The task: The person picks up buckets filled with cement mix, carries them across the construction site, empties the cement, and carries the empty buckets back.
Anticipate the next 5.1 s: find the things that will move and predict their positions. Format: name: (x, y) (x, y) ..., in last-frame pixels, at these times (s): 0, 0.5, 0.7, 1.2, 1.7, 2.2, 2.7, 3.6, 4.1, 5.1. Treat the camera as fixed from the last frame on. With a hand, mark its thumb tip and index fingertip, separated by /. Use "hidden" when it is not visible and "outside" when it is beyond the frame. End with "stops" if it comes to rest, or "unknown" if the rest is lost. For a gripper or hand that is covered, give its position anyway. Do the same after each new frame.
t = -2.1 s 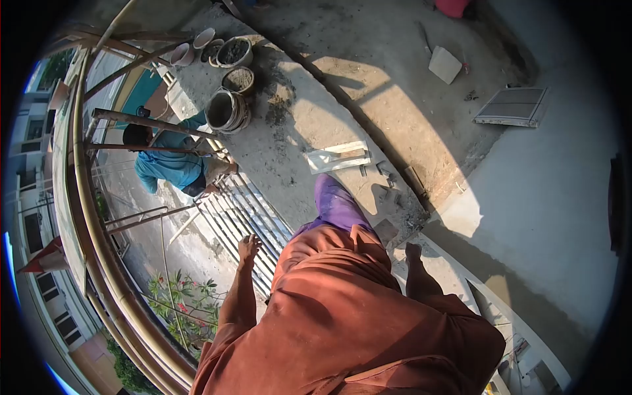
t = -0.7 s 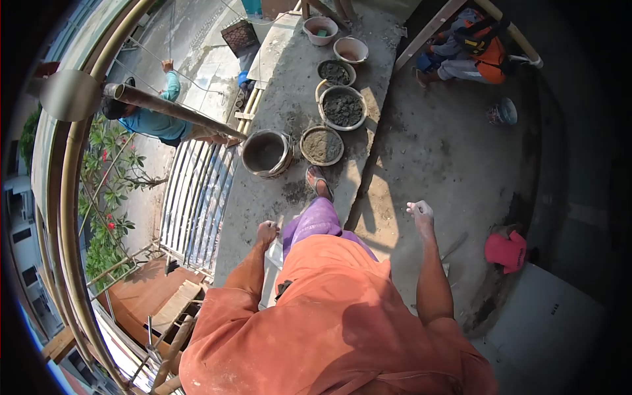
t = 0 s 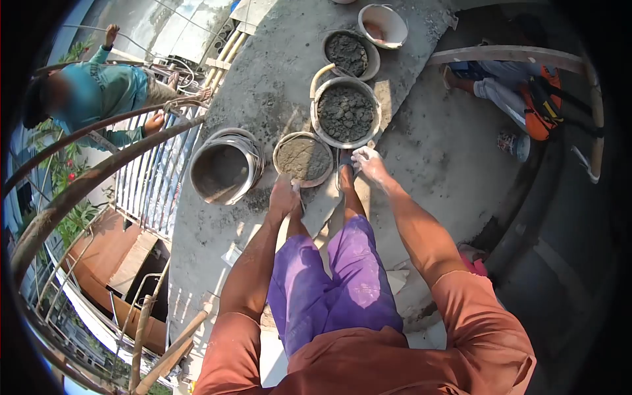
large whitish cement bucket with hose-covered handle: (346, 113) (346, 112) (346, 113) (348, 112) (398, 161) (434, 255) (386, 254) (417, 253) (459, 241) (489, 237)
cement-stained orange bucket with wire handle: (303, 159) (304, 156) (303, 155) (305, 174) (311, 232) (304, 252) (391, 207) (506, 202) (522, 203) (531, 206)
left hand: (297, 183)/(293, 175) (294, 154)/(291, 161) (320, 165)/(316, 175) (325, 180)/(318, 188) (285, 245)/(298, 257) (257, 244)/(265, 266) (397, 178)/(393, 198) (524, 192)/(520, 193) (538, 196)/(536, 199) (539, 202)/(539, 203)
right hand: (356, 155)/(354, 156) (312, 73)/(314, 79) (315, 77)/(326, 79) (379, 102)/(379, 109) (439, 175)/(438, 187) (460, 276)/(453, 284) (402, 271)/(398, 267) (421, 269)/(417, 265) (462, 255)/(459, 252) (493, 246)/(490, 244)

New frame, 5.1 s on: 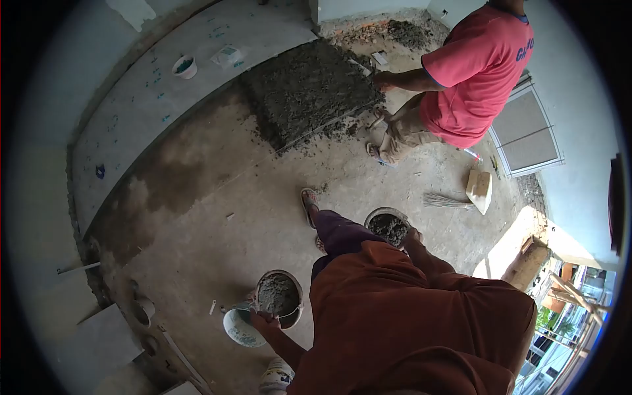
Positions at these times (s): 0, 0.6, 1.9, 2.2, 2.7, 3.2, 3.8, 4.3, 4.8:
large whitish cement bucket with hose-covered handle: (387, 228) (340, 185) (328, 180) (329, 178) (330, 178) (352, 164) (431, 125) (469, 102) (453, 58)
cement-stained orange bucket with wire handle: (278, 299) (205, 200) (222, 143) (239, 140) (244, 149) (239, 141) (303, 143) (364, 130) (404, 135)
left hand: (250, 309)/(258, 316) (169, 194)/(174, 204) (199, 122)/(198, 129) (223, 125)/(219, 133) (229, 131)/(223, 139) (227, 124)/(225, 132) (294, 126)/(298, 128) (362, 117)/(367, 120) (409, 128)/(413, 132)
right hand: (407, 230)/(406, 232) (361, 192)/(359, 197) (343, 193)/(343, 194) (339, 190)/(339, 192) (334, 187)/(331, 190) (370, 174)/(367, 178) (457, 133)/(454, 137) (485, 104)/(486, 105) (470, 54)/(470, 55)

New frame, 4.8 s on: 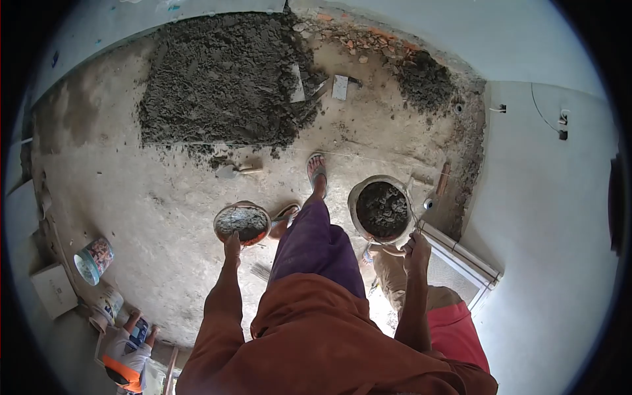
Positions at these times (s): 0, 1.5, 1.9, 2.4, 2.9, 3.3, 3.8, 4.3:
large whitish cement bucket with hose-covered handle: (381, 209) (314, 69) (393, 84) (370, 109) (391, 118) (408, 97) (428, 116) (428, 120)
cement-stained orange bucket with wire handle: (242, 223) (283, 205) (283, 205) (283, 205) (283, 205) (283, 205) (283, 208) (346, 183)
left hand: (235, 232)/(239, 236) (302, 56)/(296, 62) (402, 90)/(391, 73) (362, 93)/(359, 92) (398, 105)/(387, 94) (337, 146)/(328, 142) (293, 216)/(294, 220) (343, 208)/(344, 226)
right hand: (414, 232)/(412, 235) (344, 69)/(340, 72) (413, 108)/(409, 101) (387, 122)/(389, 118) (407, 130)/(405, 130) (439, 97)/(441, 102) (440, 107)/(443, 103) (374, 153)/(369, 161)

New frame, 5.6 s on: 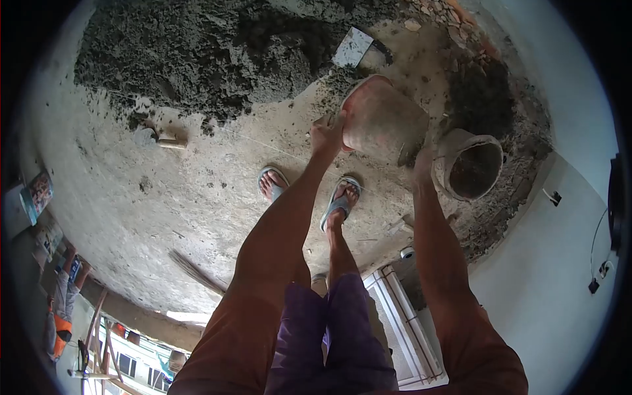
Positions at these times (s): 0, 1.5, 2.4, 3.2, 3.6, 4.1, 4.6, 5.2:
large whitish cement bucket with hose-covered handle: (468, 166) (468, 166) (72, 233) (100, 326) (106, 333) (114, 348) (110, 342) (116, 349)
cement-stained orange bucket with wire handle: (383, 120) (166, 389) outside (176, 393) outside (178, 387) (171, 382) (159, 385)
left hand: (342, 114)/(337, 128) outside outside outside outside outside (174, 392)/(173, 392) (161, 393)/(160, 392)
right hand: (435, 137)/(422, 131) (490, 394)/outside (55, 321)/(53, 317) (94, 364)/(94, 362) (105, 365)/(106, 364) (107, 369)/(107, 367) (107, 361)/(106, 360) (112, 365)/(112, 364)

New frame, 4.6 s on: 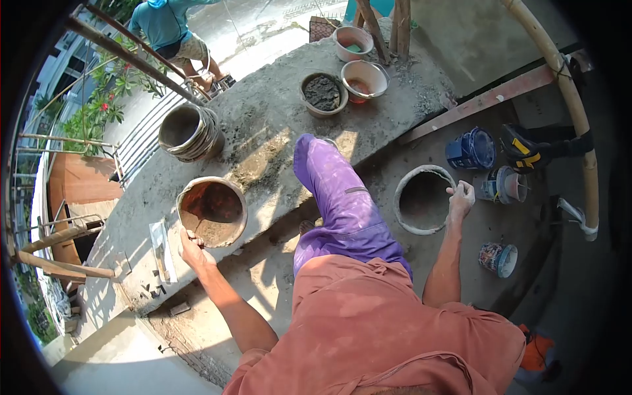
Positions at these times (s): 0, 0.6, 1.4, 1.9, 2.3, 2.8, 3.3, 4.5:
large whitish cement bucket with hose-covered handle: (426, 199) (399, 133) (296, 25) (275, 37) (275, 66) (277, 57) stops
cement-stained orange bucket with wire handle: (211, 211) (205, 120) (229, 82) (244, 93) (245, 102) stops
left hand: (182, 229)/(190, 237) (173, 112)/(185, 119) (223, 73)/(230, 76) (239, 90)/(244, 91) (245, 97)/(250, 97) (239, 95)/(243, 94) (240, 129)/(241, 132) (263, 156)/(266, 161)
right hand: (461, 184)/(460, 182) (438, 110)/(435, 112) outside (269, 14)/(266, 16) (271, 51)/(271, 52) (273, 38)/(270, 38) (316, 62)/(319, 55) (322, 83)/(323, 79)

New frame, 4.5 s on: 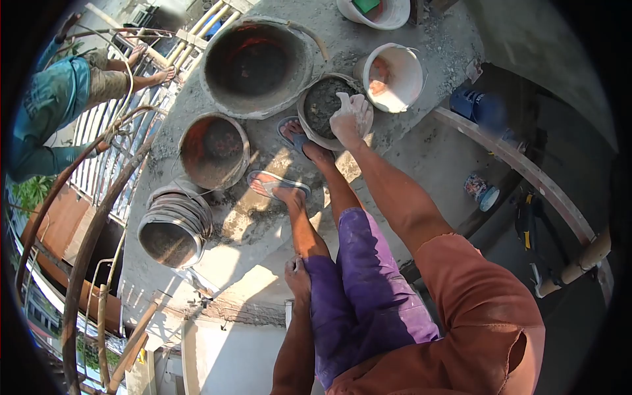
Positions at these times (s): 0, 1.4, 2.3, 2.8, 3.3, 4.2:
small grey-brown cement bucket: (334, 111) (334, 117) (340, 259) (292, 376) (271, 394) (273, 387)
left hand: (298, 261)/(300, 259) (293, 261)/(294, 259) (283, 304)/(286, 292) (314, 391)/(342, 362) outside (278, 394)/outside
right hand: (338, 114)/(337, 100) (370, 126)/(363, 138) (379, 272)/(382, 284) outside outside (178, 340)/(174, 338)

